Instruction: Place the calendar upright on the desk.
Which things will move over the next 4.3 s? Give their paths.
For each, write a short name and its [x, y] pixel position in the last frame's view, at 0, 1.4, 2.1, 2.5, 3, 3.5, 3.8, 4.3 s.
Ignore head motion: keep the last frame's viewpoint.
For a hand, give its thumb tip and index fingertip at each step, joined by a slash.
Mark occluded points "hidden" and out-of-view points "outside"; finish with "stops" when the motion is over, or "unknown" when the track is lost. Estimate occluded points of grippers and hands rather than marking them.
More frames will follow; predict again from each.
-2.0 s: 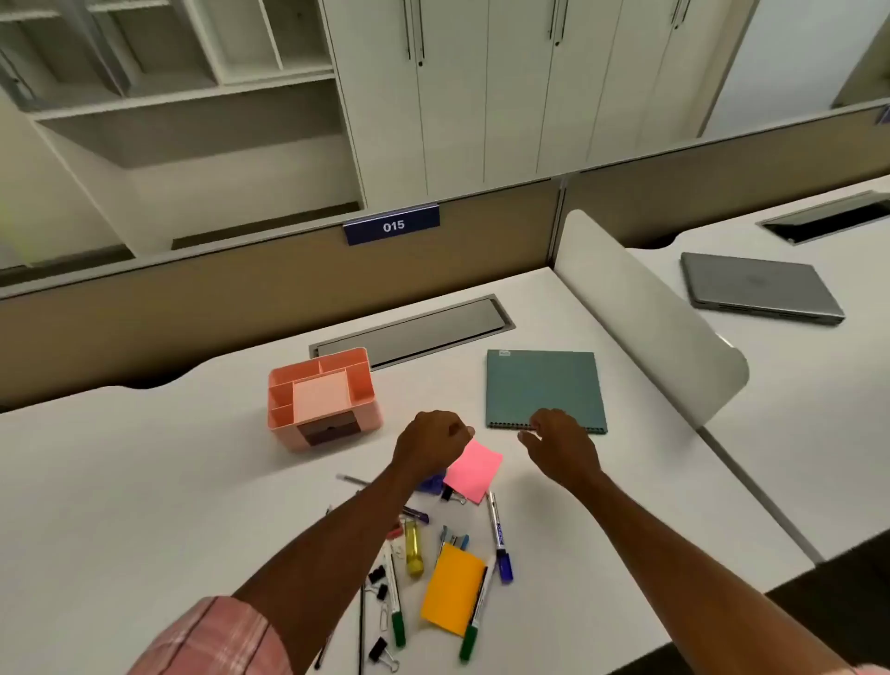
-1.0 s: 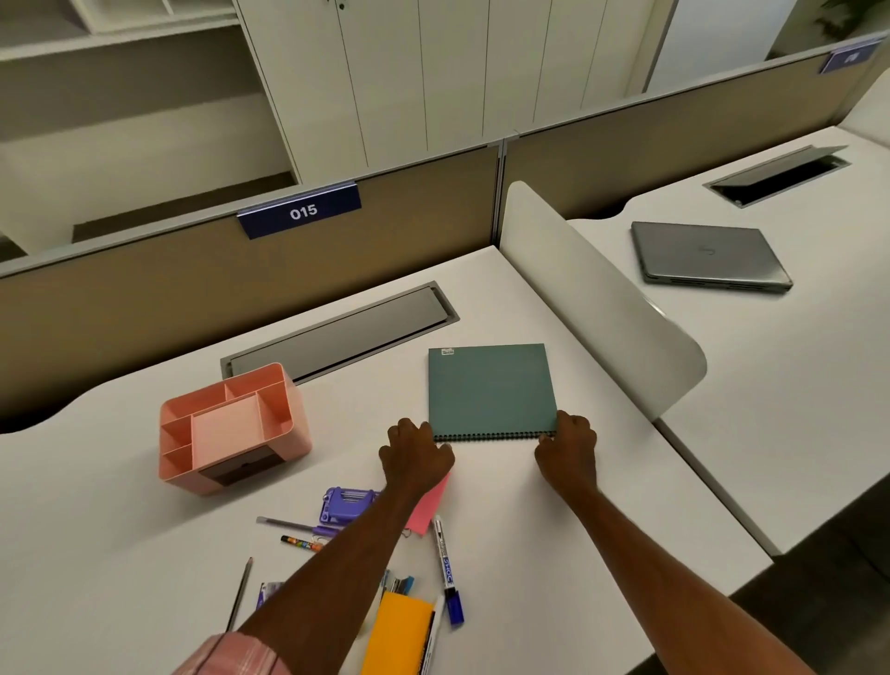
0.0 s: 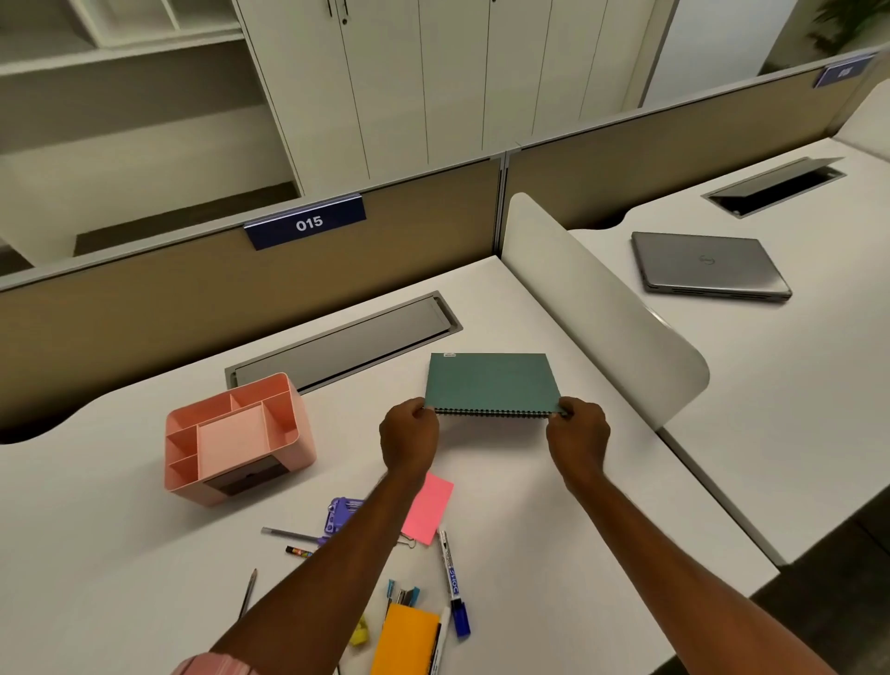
green spiral desk calendar: [492, 384] [481, 374] stops
left hand: [424, 418]/[428, 430] [410, 349]/[409, 336] [415, 337]/[408, 325] [423, 347]/[406, 324] [427, 394]/[415, 371] [427, 423]/[425, 372] [427, 426]/[426, 372] [426, 425]/[430, 381]
right hand: [564, 428]/[549, 420] [547, 352]/[557, 341] [547, 350]/[554, 338] [544, 361]/[563, 339] [535, 406]/[546, 381] [524, 422]/[529, 388] [525, 433]/[529, 392] [516, 426]/[527, 394]

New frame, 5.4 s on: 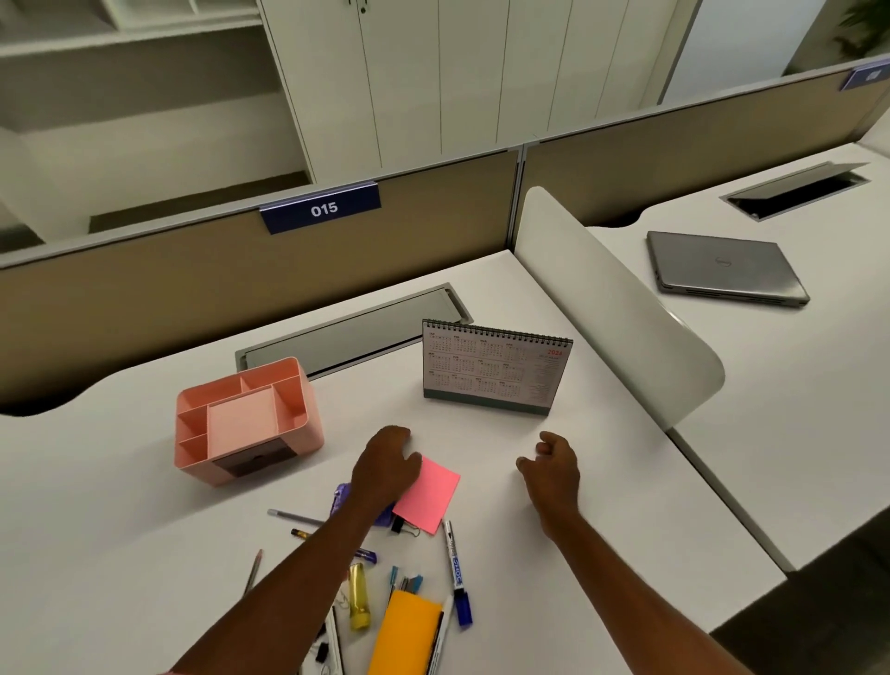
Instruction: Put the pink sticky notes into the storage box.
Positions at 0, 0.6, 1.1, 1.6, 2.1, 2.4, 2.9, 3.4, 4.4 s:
pink sticky notes: [428, 495] [431, 495] [415, 478] [321, 447] [240, 389] [239, 368] [260, 375] [268, 380] [269, 381]
left hand: [417, 455]/[406, 432] [419, 481]/[403, 476] [397, 463]/[392, 468] [298, 453]/[292, 446] [205, 392]/[201, 383] [202, 368]/[205, 362] [225, 379]/[227, 374] [230, 383]/[234, 379] [241, 463]/[238, 451]
right hand: [520, 465]/[540, 436] [442, 521]/[449, 490] [441, 476]/[450, 449] [345, 426]/[343, 423] [265, 370]/[262, 372] [263, 343]/[260, 346] [278, 373]/[280, 368] [289, 377]/[292, 375] [270, 458]/[266, 444]

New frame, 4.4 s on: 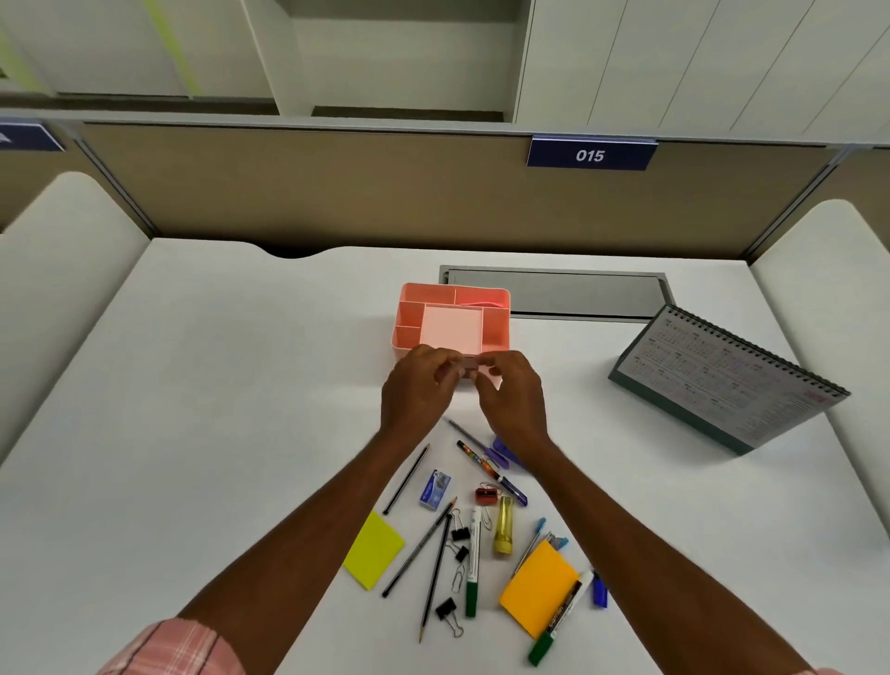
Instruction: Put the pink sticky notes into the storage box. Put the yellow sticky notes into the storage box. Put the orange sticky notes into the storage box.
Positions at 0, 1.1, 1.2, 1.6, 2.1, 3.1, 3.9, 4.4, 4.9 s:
yellow sticky notes: [373, 550] [365, 547] [365, 545] [374, 548] [436, 415] [484, 288] [480, 295] stops
left hand: [458, 368]/[456, 356] [381, 541]/[350, 507] [380, 542]/[352, 512] [360, 524]/[374, 505] [418, 404]/[417, 395] [461, 275]/[462, 270] [466, 293]/[458, 284] [495, 390]/[495, 373] [542, 544]/[534, 524]
right hand: [478, 374]/[478, 360] [375, 597]/[392, 551] [372, 599]/[391, 553] [385, 540]/[393, 496] [460, 404]/[452, 398] [505, 279]/[501, 278] [498, 310]/[497, 293] [534, 395]/[527, 379] [567, 514]/[560, 496]

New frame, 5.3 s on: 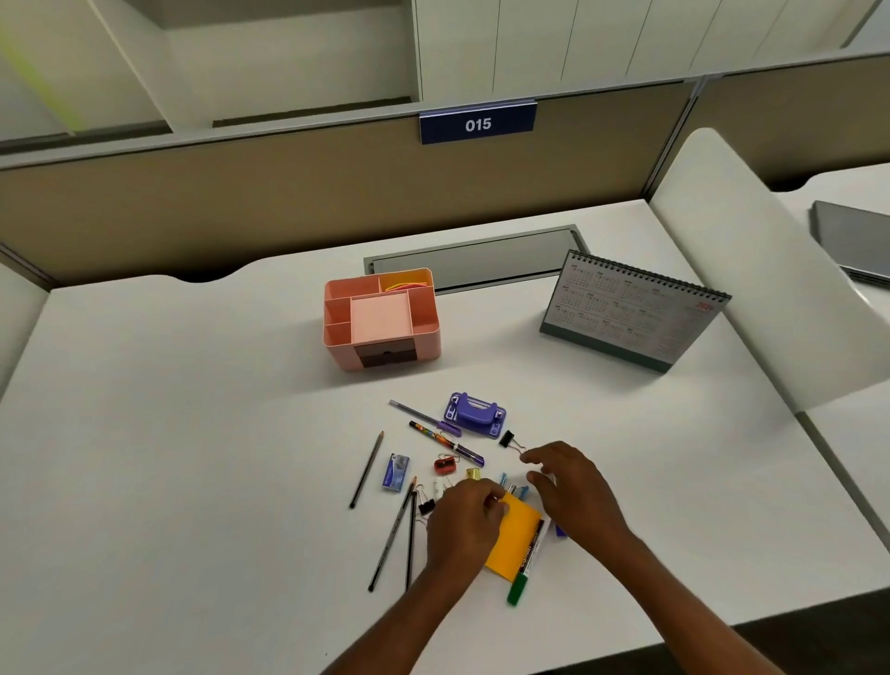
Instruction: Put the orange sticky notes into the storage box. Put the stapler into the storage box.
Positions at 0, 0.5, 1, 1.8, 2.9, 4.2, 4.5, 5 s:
orange sticky notes: [513, 537] [492, 469] [450, 361] [399, 252] [405, 279] stops
blue and silver stapler: [513, 488] [513, 488] [513, 488] [513, 488] [513, 488] [513, 488] [500, 510] [502, 478]
left hand: [505, 496]/[501, 485] [477, 448]/[476, 440] [427, 367]/[422, 354] [371, 247]/[372, 243] [381, 275]/[379, 280] [487, 472]/[488, 462] [492, 483]/[489, 470] [513, 503]/[492, 453]
right hand: [530, 474]/[522, 457] [511, 453]/[505, 440] [472, 356]/[465, 351] [428, 241]/[418, 240] [426, 284]/[420, 275] [507, 494]/[482, 463] [523, 506]/[496, 485] [502, 485]/[481, 457]

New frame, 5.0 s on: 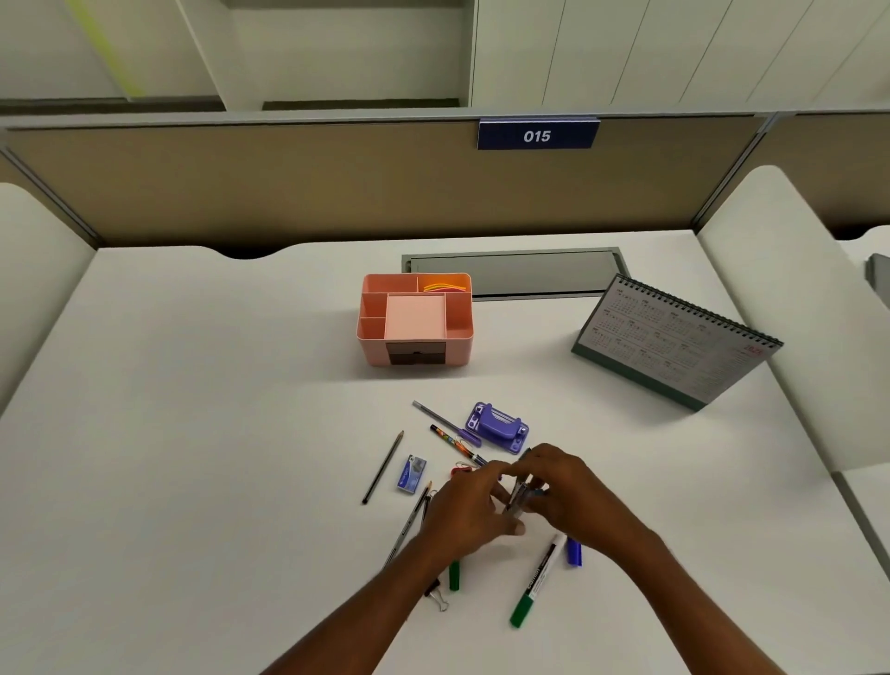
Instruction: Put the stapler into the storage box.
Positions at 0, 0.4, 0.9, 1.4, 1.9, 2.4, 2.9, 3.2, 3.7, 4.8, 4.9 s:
blue and silver stapler: [521, 495] [495, 446] [436, 396] [387, 287] [405, 266] [411, 281] stops
small blue staple box: [412, 473] [412, 473] [412, 473] [412, 473] [412, 473] [412, 473] [412, 473] [408, 468] [424, 435] [394, 334] [387, 311]
left hand: [530, 523]/[513, 468] [497, 457]/[491, 428] [445, 410]/[435, 378] [392, 305]/[384, 271] [408, 278]/[402, 254] [415, 286]/[407, 269] [419, 289]/[406, 264] [408, 284]/[397, 262] [405, 295]/[401, 283] [392, 338]/[390, 338] [384, 313]/[381, 318]
right hand: [520, 503]/[501, 471] [494, 452]/[494, 420] [467, 431]/[456, 409] [435, 479]/[431, 447] [415, 485]/[424, 455] [421, 477]/[425, 449] [419, 475]/[421, 442] [417, 479]/[417, 443] [428, 446]/[430, 412] [428, 453]/[430, 439] [431, 470]/[436, 465]

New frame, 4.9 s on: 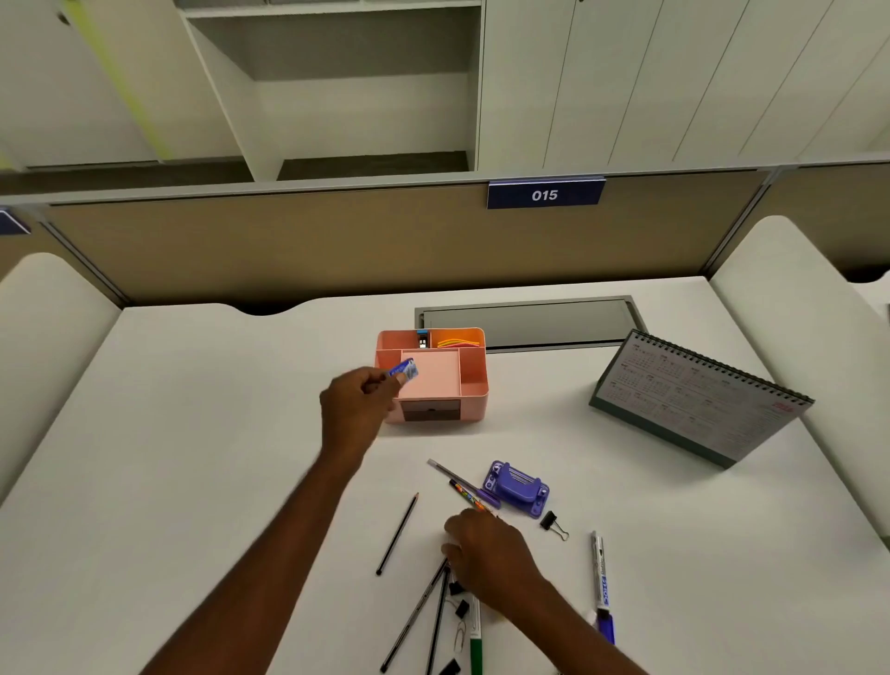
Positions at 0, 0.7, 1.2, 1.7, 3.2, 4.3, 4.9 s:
small blue staple box: [402, 372] [413, 336] [404, 331] hidden hidden hidden hidden
left hand: [400, 376]/[397, 381] [406, 312]/[380, 327] [396, 308]/[377, 326] [406, 327]/[385, 343] [398, 322]/[380, 351] [466, 557]/[472, 542] [528, 510]/[529, 476]
right hand: [449, 539]/[454, 533] [456, 577]/[461, 566] [452, 540]/[453, 533] [454, 552]/[454, 542] [459, 550]/[456, 538] [513, 580]/[509, 546] [534, 603]/[531, 564]

